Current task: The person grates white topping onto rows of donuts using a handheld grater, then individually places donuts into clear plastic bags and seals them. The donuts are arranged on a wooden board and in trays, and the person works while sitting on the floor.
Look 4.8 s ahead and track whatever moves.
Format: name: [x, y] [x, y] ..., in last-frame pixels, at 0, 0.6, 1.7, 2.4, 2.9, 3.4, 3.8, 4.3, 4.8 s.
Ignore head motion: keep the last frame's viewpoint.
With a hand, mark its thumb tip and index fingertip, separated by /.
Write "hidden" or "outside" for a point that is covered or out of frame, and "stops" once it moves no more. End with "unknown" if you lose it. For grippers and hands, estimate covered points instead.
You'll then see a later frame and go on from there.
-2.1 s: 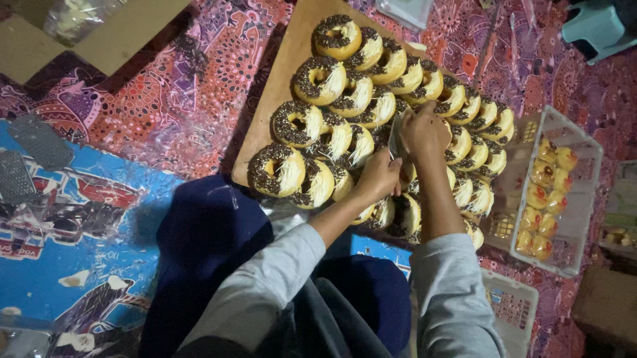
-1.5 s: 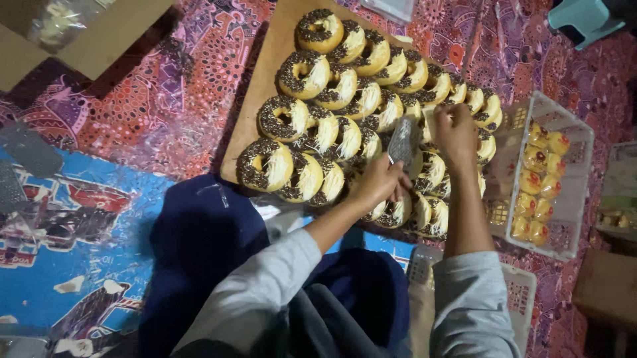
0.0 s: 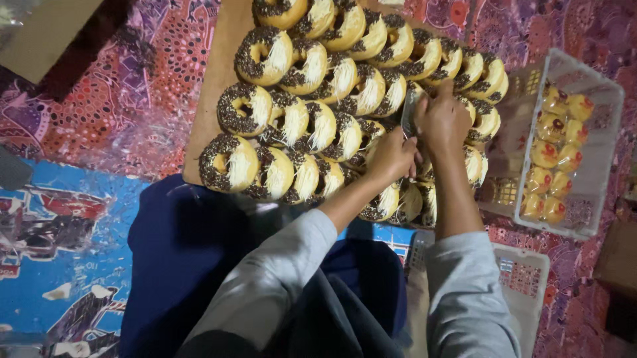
metal hand grater with wire handle: [409, 112] [414, 151] [400, 187] [344, 161] [332, 149] [246, 122] [287, 177] [352, 186] [455, 128]
white block of cheese: [420, 104] [452, 109] [463, 115] [431, 114] [468, 159] [441, 309] [424, 288] [442, 249] [511, 124]
left hand: [415, 140]/[411, 146] [408, 174]/[410, 177] [388, 211]/[389, 212] [335, 191]/[343, 189] [327, 181]/[331, 183] [245, 157]/[258, 157] [278, 208]/[290, 208] [335, 219]/[337, 216] [447, 150]/[444, 155]
right hand: [427, 95]/[436, 96] [467, 93]/[464, 104] [476, 102]/[462, 105] [439, 99]/[431, 96] [482, 148]/[468, 146] [455, 301]/[445, 303] [449, 288]/[425, 275] [457, 244]/[443, 232] [515, 119]/[520, 113]

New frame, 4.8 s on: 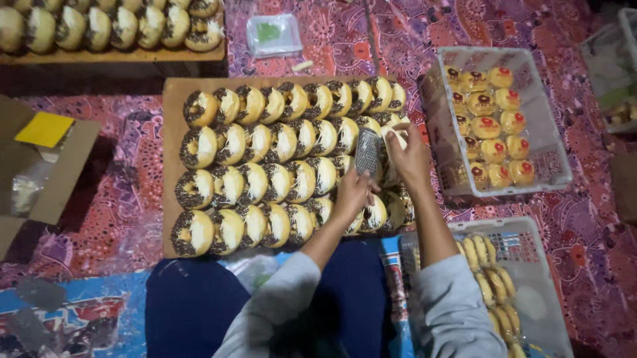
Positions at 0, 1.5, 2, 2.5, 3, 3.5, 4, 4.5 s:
metal hand grater with wire handle: [366, 152] [392, 136] [391, 141] [406, 144] [407, 127] [406, 144] [373, 202] [294, 251]
white block of cheese: [393, 136] [407, 127] [415, 123] [422, 120] [414, 121] [407, 122] [418, 127] [408, 134]
left hand: [367, 172]/[370, 176] [398, 155]/[401, 163] [401, 161]/[400, 167] [409, 161]/[411, 168] [415, 144]/[414, 149] [412, 162]/[414, 167] [371, 225]/[372, 225] [290, 278]/[296, 278]
right hand: [390, 132]/[397, 125] [406, 122]/[414, 118] [397, 115]/[406, 111] [429, 110]/[433, 111] [415, 113]/[422, 109] [409, 110]/[416, 108] [419, 123]/[414, 128] [410, 126]/[404, 129]

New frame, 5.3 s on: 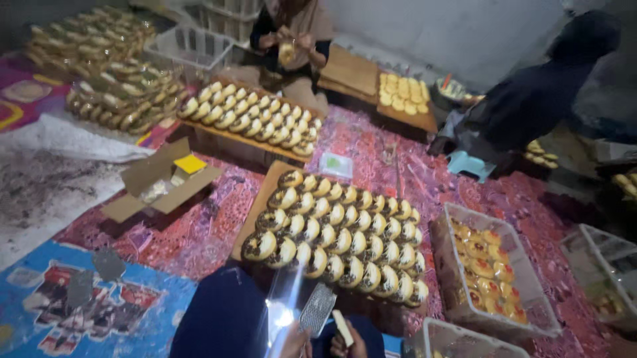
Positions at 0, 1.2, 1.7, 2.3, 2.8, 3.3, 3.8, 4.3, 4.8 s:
metal hand grater with wire handle: [317, 309] [227, 273] [228, 242] [263, 190] [263, 184] [286, 197] [283, 200] [285, 203] [299, 204]
white block of cheese: [342, 327] [315, 323] [304, 247] [301, 188] [306, 197] [291, 191] [296, 190] [300, 188] [308, 192]
left hand: [312, 321]/[314, 324] [223, 290]/[232, 289] [223, 259]/[231, 262] [265, 198]/[268, 198] [264, 197]/[266, 193] [289, 209]/[290, 214] [288, 211]/[289, 214] [286, 215]/[289, 215] [305, 213]/[305, 216]
right hand: [346, 310]/[333, 314] [321, 308]/[309, 307] [309, 238]/[303, 241] [300, 186]/[303, 190] [308, 191]/[309, 195] [286, 187]/[294, 187] [287, 188]/[297, 187] [302, 180]/[309, 185] [302, 189]/[312, 190]

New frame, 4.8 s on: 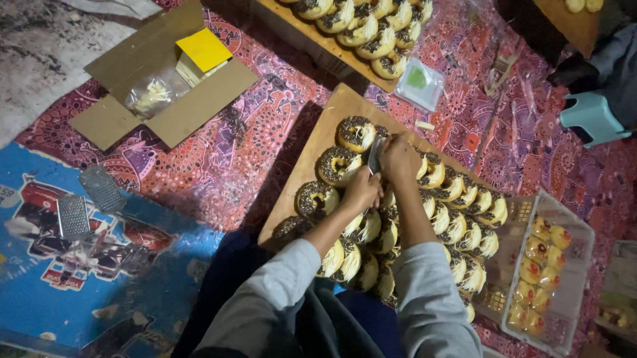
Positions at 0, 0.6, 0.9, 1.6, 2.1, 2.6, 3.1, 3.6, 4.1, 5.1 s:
metal hand grater with wire handle: [375, 156] [382, 179] [402, 158] [407, 185] [422, 163] [419, 203] [443, 167] [435, 175] [439, 197] [405, 188]
white block of cheese: [397, 147] [405, 153] [416, 160] [437, 156] [434, 163] [433, 160] [457, 168] [466, 170] [474, 171] [440, 154]
left hand: [381, 175]/[378, 178] [381, 198]/[383, 200] [404, 179]/[403, 186] [403, 205]/[402, 210] [425, 184]/[423, 187] [417, 223]/[414, 225] [442, 185]/[439, 191] [438, 195]/[434, 200] [436, 218]/[433, 224] [404, 213]/[405, 215]
right hand: [389, 136]/[400, 139] [421, 145]/[423, 149] [417, 151]/[423, 153] [447, 145]/[446, 152] [435, 154]/[440, 155] [444, 148]/[442, 153] [459, 162]/[462, 165] [446, 154]/[448, 156] [490, 162]/[479, 167] [439, 159]/[443, 156]

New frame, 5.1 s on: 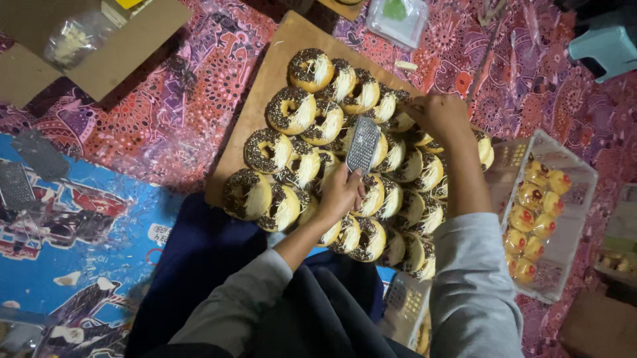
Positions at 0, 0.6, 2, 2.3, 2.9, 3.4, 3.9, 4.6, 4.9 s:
metal hand grater with wire handle: [362, 145] [409, 131] [445, 138] [443, 156] [468, 146] [465, 157] [484, 161] [484, 191] [493, 180]
white block of cheese: [407, 105] [460, 120] [459, 139] [466, 141] [479, 144] [492, 147] [505, 151] [510, 153] [512, 154]
left hand: [360, 173]/[363, 175] [405, 155]/[407, 157] [445, 159]/[441, 165] [444, 172]/[438, 178] [466, 166]/[463, 171] [466, 175]/[460, 180] [479, 182]/[476, 187] [481, 206]/[475, 211] [489, 198]/[483, 208]
right hand: [406, 110]/[412, 107] [459, 108]/[461, 114] [464, 128]/[468, 128] [458, 121]/[461, 121] [491, 135]/[492, 139] [478, 125]/[482, 126] [516, 140]/[516, 151] [501, 133]/[498, 138] [527, 145]/[518, 152]

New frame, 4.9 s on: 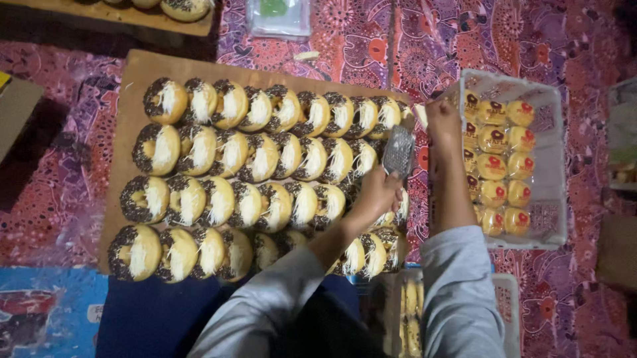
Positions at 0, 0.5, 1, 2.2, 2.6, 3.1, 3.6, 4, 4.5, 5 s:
metal hand grater with wire handle: [397, 152] [408, 122] [409, 139] [380, 142] [391, 119] [376, 163] [300, 213] [107, 255] [51, 224] outside
white block of cheese: [421, 116] hidden hidden [411, 112] [403, 103] [411, 103] [424, 126] [177, 232] [70, 238] outside
left hand: [398, 173]/[398, 186] [417, 142]/[414, 148] [412, 153]/[409, 156] [378, 163]/[382, 165] [397, 139]/[398, 144] [373, 185]/[374, 191] [289, 245]/[294, 246] [119, 284]/[131, 274] [29, 292]/[21, 293] [22, 320]/[1, 323]
right hand: [430, 102]/[427, 112] [421, 108]/[425, 110] [414, 101]/[420, 104] [422, 102]/[423, 111] [406, 96]/[412, 97] [416, 90]/[414, 101] [422, 115]/[412, 114] [165, 233]/[162, 220] [59, 226]/[65, 233] outside

